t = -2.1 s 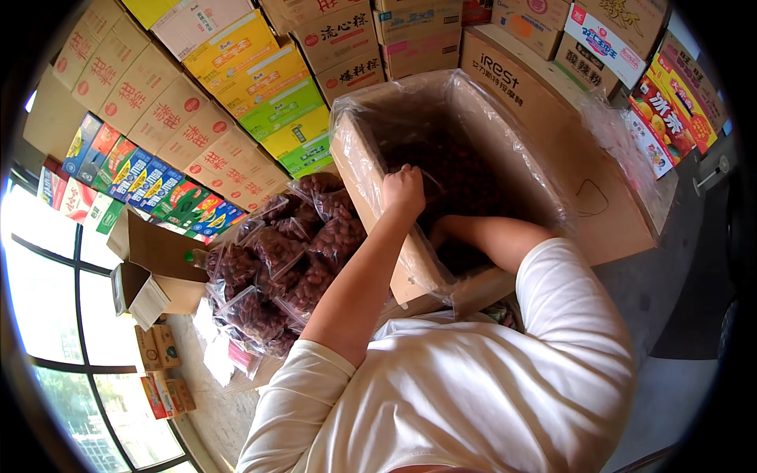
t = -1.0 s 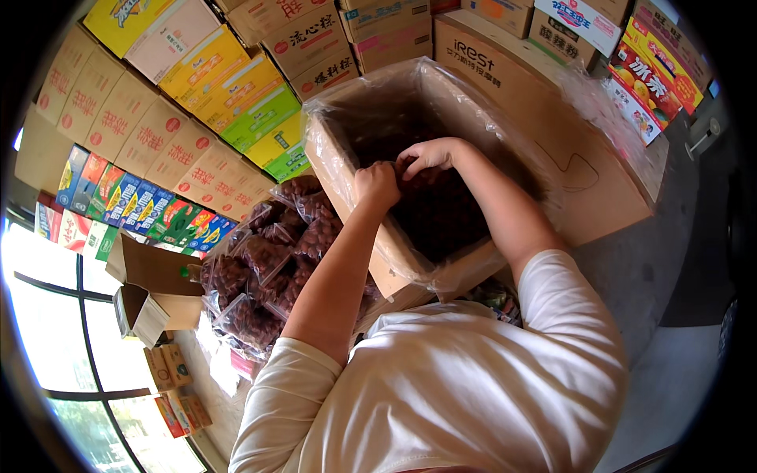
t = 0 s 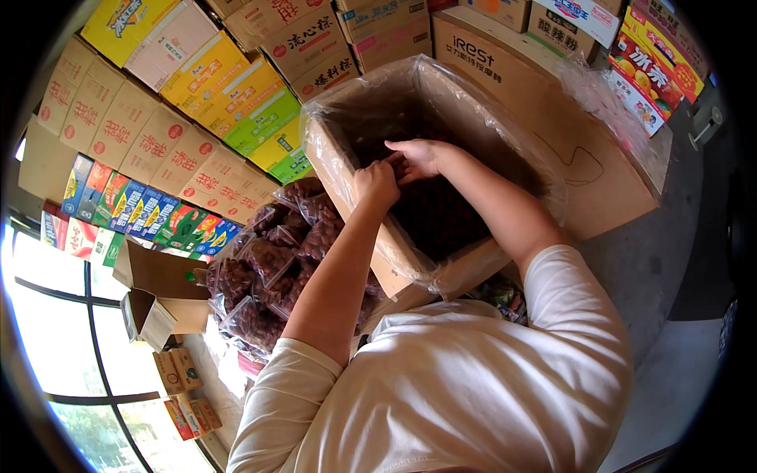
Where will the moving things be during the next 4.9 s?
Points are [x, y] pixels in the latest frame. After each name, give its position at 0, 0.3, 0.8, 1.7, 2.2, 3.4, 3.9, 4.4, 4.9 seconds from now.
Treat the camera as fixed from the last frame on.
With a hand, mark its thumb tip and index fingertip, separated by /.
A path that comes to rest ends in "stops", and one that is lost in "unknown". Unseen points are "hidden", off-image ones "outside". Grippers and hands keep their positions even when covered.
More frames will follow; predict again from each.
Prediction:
handful of red dates: [397, 164] [396, 166] [415, 158] hidden hidden hidden hidden hidden hidden
handful of red dates: hidden hidden hidden hidden hidden hidden [432, 171] [402, 154] [400, 144]
right hand: [385, 143]/[385, 167] [387, 134]/[375, 169] [400, 150]/[407, 161] [429, 242]/[424, 227] [431, 245]/[439, 236] [435, 253]/[437, 255] [424, 183]/[411, 180] [389, 146]/[388, 144] [399, 118]/[384, 133]

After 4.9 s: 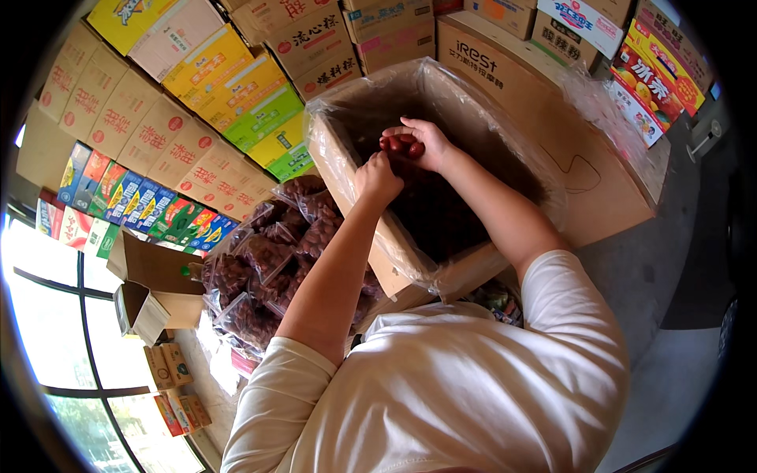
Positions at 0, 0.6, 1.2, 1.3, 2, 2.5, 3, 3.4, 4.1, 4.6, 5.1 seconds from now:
handful of red dates: hidden hidden hidden hidden hidden hidden hidden [434, 168] [401, 159] hidden hidden
right hand: [403, 119]/[388, 133] [394, 132]/[390, 133] [423, 191]/[419, 189] [421, 207]/[420, 203] [417, 238]/[414, 230] [424, 257]/[431, 257] [435, 244]/[435, 241] [417, 170]/[415, 169] [395, 138]/[392, 153] [404, 162]/[404, 154] [420, 161]/[422, 157]

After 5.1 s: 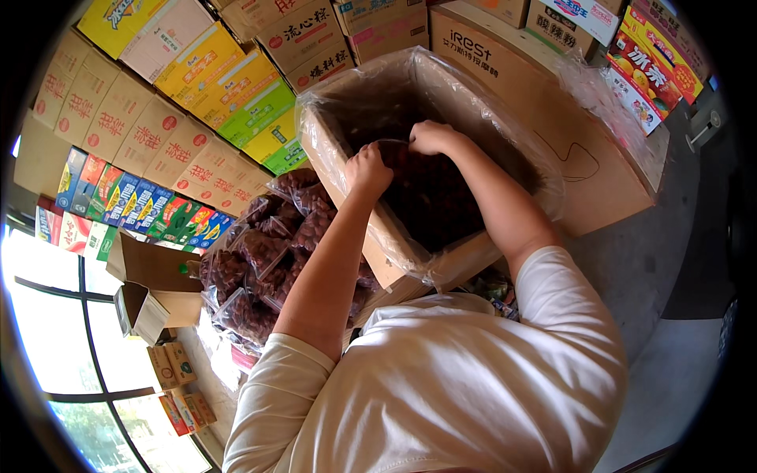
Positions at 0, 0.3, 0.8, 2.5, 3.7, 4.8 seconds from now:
right hand: [415, 151]/[417, 146] [410, 134]/[414, 133] [406, 138]/[413, 135] [420, 149]/[424, 141] [409, 184]/[400, 180] [419, 161]/[406, 153]

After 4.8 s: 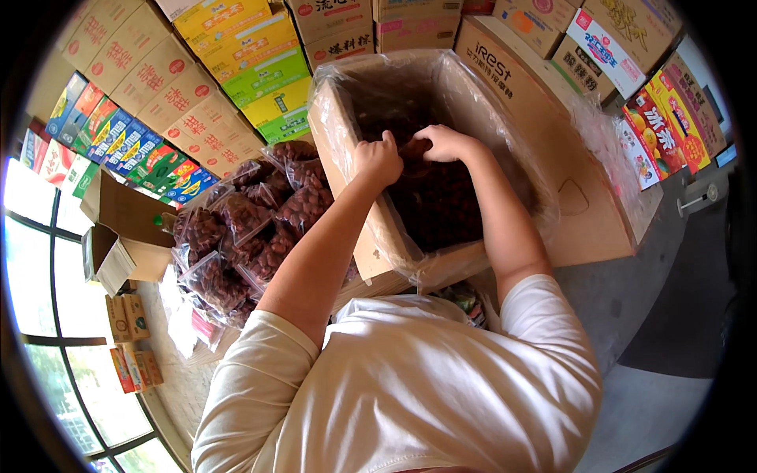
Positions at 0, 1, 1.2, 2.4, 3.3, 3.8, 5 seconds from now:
clear zip bag of red dates: [413, 155] [416, 158] [415, 159] [333, 227] [346, 301] [354, 304] [358, 304]
left hand: [391, 155]/[385, 144] [393, 156]/[388, 146] [393, 157]/[387, 146] [288, 207]/[302, 151] [328, 295]/[329, 274] [335, 300]/[340, 282] [347, 316]/[347, 302]
right hand: [424, 159]/[412, 149] [427, 130]/[435, 121] [427, 156]/[435, 149] [402, 182]/[420, 188] [371, 302]/[377, 309] [378, 302]/[384, 306] [380, 299]/[387, 305]

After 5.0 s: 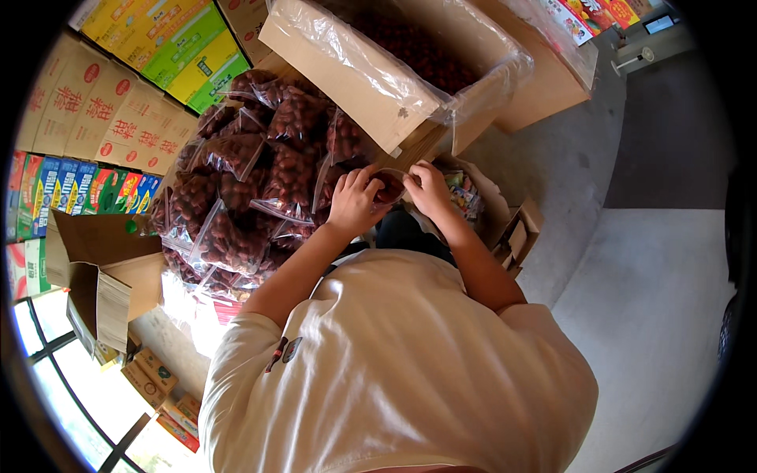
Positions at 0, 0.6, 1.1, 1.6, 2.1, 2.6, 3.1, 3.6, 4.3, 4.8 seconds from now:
clear zip bag of red dates: [388, 189] [391, 192] [389, 192] [387, 191] [386, 192] [386, 192] [384, 193] [379, 196] stops
left hand: [385, 203]/[381, 187] [387, 193]/[387, 185] [384, 189]/[382, 185] [384, 188]/[383, 185] [376, 188]/[376, 186] [376, 189]/[374, 187] [372, 190]/[371, 187] [368, 191]/[368, 188] [361, 191]/[360, 188] [356, 189]/[356, 185]
right hand: [405, 177]/[413, 181] [405, 184]/[407, 177] [406, 182]/[409, 177] [402, 183]/[407, 178] [397, 183]/[402, 177] [401, 183]/[406, 175] [393, 185]/[399, 178] [388, 188]/[394, 180] [382, 189]/[388, 181] [375, 189]/[381, 181]

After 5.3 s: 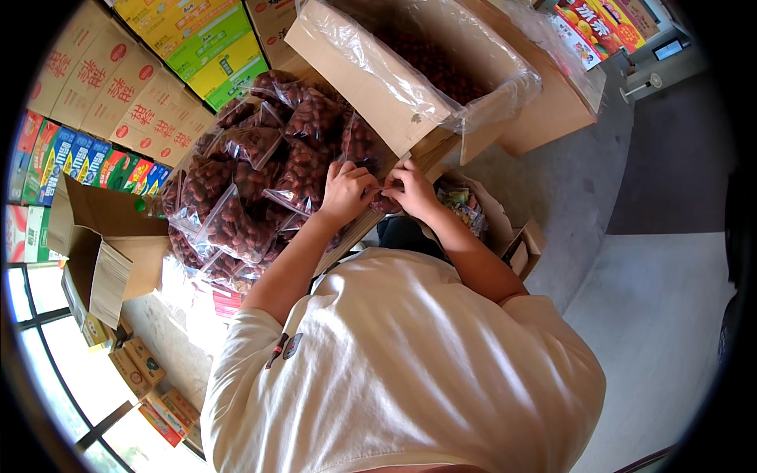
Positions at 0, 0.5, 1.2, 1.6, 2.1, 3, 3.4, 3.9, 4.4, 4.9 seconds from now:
clear zip bag of red dates: [384, 200] [390, 200] [359, 178] [317, 127] [233, 233] [233, 233] [233, 233] [233, 233] [233, 233] hidden
empty clear zip bag: hidden hidden hidden hidden hidden [177, 282] [177, 282] [176, 282] [162, 289] [220, 152]
left hand: [373, 190]/[373, 187] [384, 194]/[380, 190] [339, 152]/[334, 153] [288, 137]/[283, 139] [188, 241]/[183, 235] [188, 303]/[179, 300] [196, 290]/[180, 282] [185, 292]/[184, 292] [147, 300]/[147, 301] [187, 133]/[187, 130]
right hand: [385, 194]/[391, 186] [397, 193]/[401, 187] [425, 178]/[431, 168] [422, 169]/[426, 165] [398, 170]/[400, 167] [362, 186]/[362, 182] [348, 195]/[347, 192] [343, 198]/[341, 195] [334, 193]/[332, 189] [319, 126]/[301, 77]

